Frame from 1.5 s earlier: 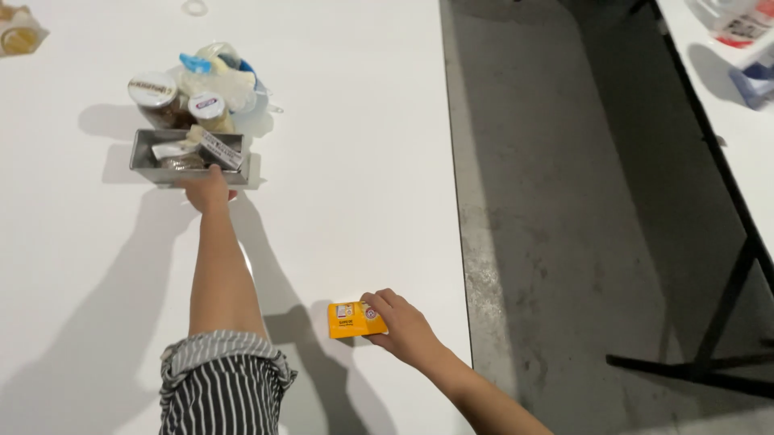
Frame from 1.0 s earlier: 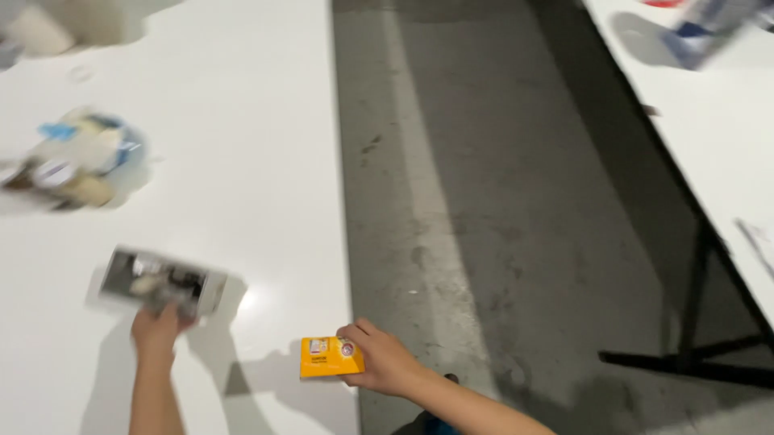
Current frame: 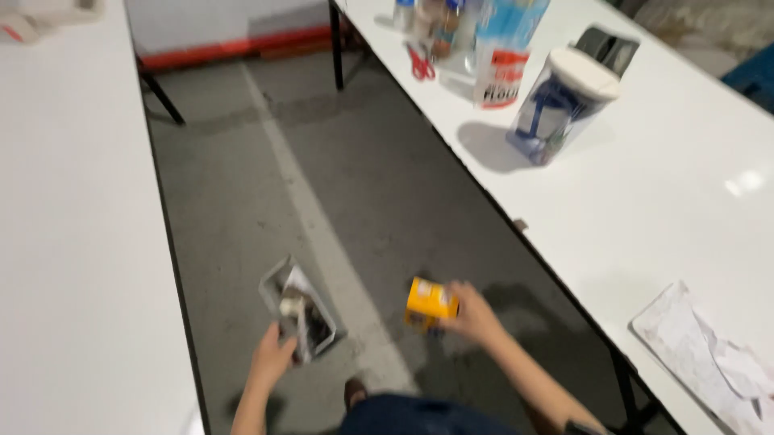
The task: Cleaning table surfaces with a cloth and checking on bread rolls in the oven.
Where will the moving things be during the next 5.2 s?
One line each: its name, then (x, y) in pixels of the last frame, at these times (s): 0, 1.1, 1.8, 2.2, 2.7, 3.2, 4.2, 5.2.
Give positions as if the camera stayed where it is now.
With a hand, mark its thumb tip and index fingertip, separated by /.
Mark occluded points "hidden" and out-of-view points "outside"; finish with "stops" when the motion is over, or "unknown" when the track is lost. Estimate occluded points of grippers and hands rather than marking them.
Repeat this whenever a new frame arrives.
yellow baking soda box: (432, 304) (459, 38) (463, 49) (463, 49) (463, 49) (463, 49) (463, 49) hidden
metal loaf pan with packets: (300, 311) (418, 112) (364, 134) (297, 169) (235, 208) (171, 233) (433, 104) (575, 251)
white and red flour bag: (501, 75) (501, 75) (501, 75) (501, 75) (501, 75) (501, 75) (507, 78) (600, 341)
left hand: (291, 352)/(285, 340) (410, 126)/(404, 113) (362, 148)/(351, 144) (166, 219)/(157, 220) outside (169, 248)/(165, 254) (422, 102)/(420, 102) (593, 229)/(592, 262)
right hand: (439, 320)/(444, 292) (452, 59)/(475, 42) (382, 133)/(377, 137) (313, 158)/(310, 164) (246, 202)/(248, 202) (193, 223)/(194, 218) (488, 80)/(528, 74) (575, 342)/(566, 338)

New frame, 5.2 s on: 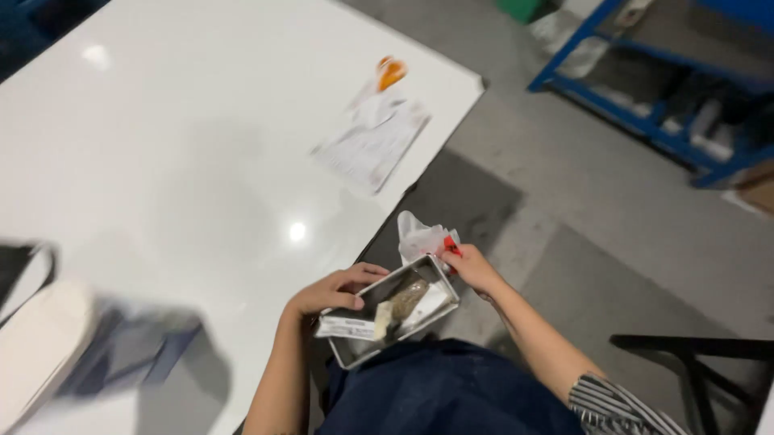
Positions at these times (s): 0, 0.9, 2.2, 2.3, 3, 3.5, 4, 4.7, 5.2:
metal loaf pan with packets: (389, 312) (590, 84) outside outside outside outside outside outside outside
white and red flour bag: (426, 239) outside outside outside outside outside outside outside outside
left hand: (361, 303)/(387, 285) (581, 58)/(599, 45) outside outside outside outside outside outside outside
right hand: (441, 262)/(437, 268) (590, 58)/(582, 73) outside outside outside outside outside outside outside

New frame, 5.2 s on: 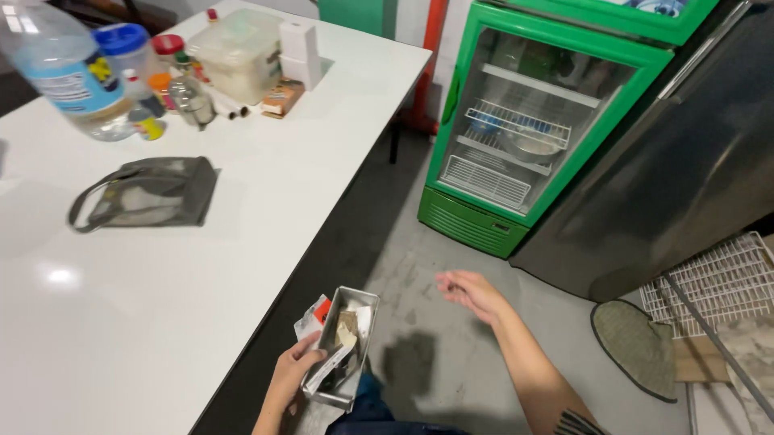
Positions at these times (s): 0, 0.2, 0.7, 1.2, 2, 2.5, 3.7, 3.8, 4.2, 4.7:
metal loaf pan with packets: (341, 347) (360, 283) (374, 170) (344, 160) (380, 141) (425, 150) (472, 114) (476, 111) (484, 117) (481, 98)
white and red flour bag: (313, 318) (339, 251) (358, 133) (321, 129) (366, 112) (413, 119) (530, 114) (531, 114) (521, 104) (506, 100)
green-framed glass fridge door: (532, 123) (532, 123) (532, 123) (514, 134) (576, 169) (607, 203) stops
left hand: (323, 352)/(323, 336) (341, 286)/(340, 277) (358, 169)/(356, 161) (331, 163)/(325, 160) (366, 137)/(369, 139) (410, 140)/(418, 146) (464, 112)/(464, 112) (469, 109)/(467, 108) (476, 103)/(474, 101) (478, 100)/(469, 90)
right hand: (452, 274)/(440, 276) (449, 209)/(444, 207) (465, 110)/(465, 110) (447, 83)/(453, 85) (455, 239)/(468, 232) (510, 278)/(527, 294) (536, 127)/(533, 126) (536, 126)/(532, 125) (526, 111)/(523, 111) (492, 102)/(510, 105)

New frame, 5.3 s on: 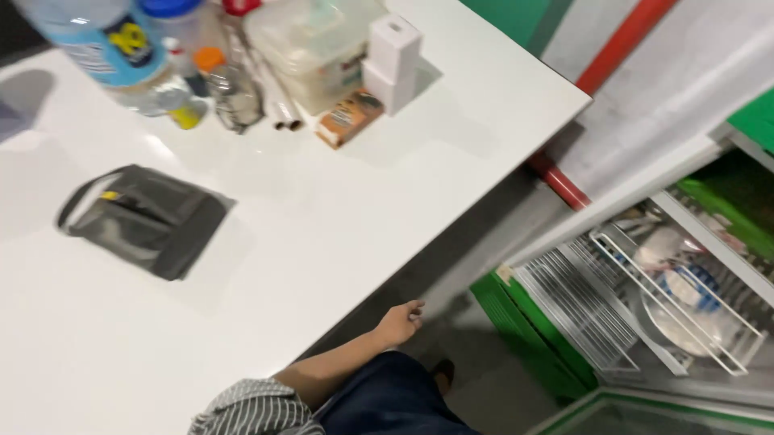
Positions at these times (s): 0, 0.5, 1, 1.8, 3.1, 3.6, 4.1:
left hand: (423, 321)/(424, 303) (368, 336)/(365, 315) (333, 388)/(328, 368) outside outside outside outside

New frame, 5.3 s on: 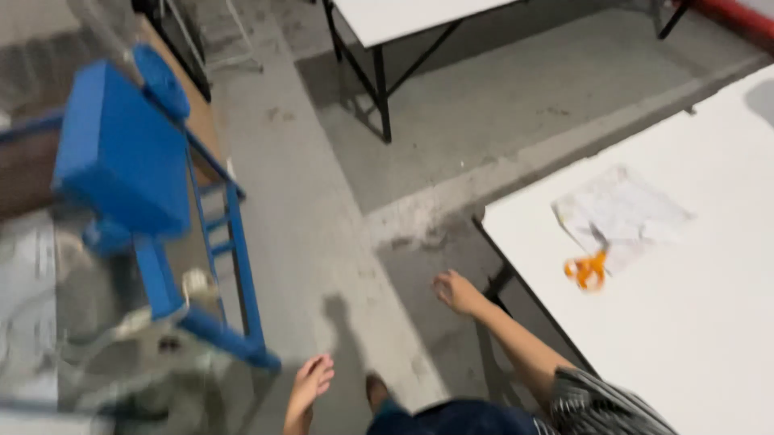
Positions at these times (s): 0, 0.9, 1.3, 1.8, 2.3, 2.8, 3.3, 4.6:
clear rectangular lidded container: hidden outside outside outside outside outside outside (703, 5)
left hand: (325, 363)/(329, 357) (367, 107)/(370, 113) (410, 50)/(413, 56) (486, 7)/(484, 15) outside outside outside outside
right hand: (436, 299)/(432, 291) (437, 88)/(437, 92) (469, 83)/(470, 86) (535, 50)/(533, 56) outside outside/(573, 4) outside outside

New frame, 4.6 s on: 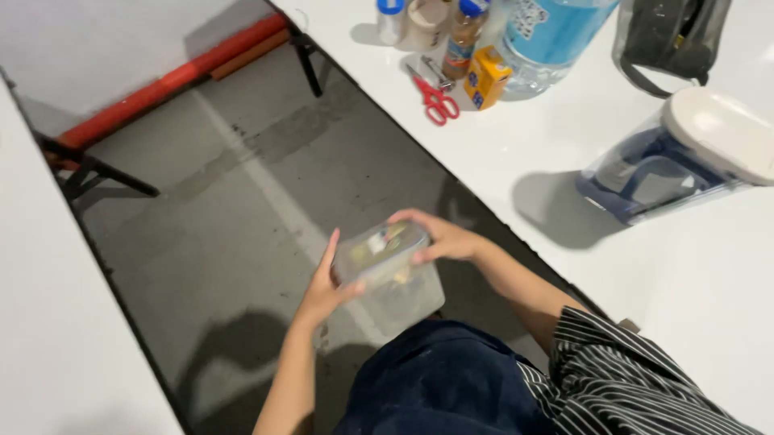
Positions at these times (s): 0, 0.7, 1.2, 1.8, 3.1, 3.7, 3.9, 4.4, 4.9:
clear rectangular lidded container: (389, 275) (543, 113) hidden hidden hidden hidden hidden hidden hidden
left hand: (363, 290)/(334, 237) (413, 250)/(402, 236) (305, 348)/(304, 343) outside outside outside outside outside outside
right hand: (412, 266)/(388, 225) (507, 128)/(564, 120) (445, 103)/(476, 74) (162, 355)/(178, 352) outside outside outside outside outside

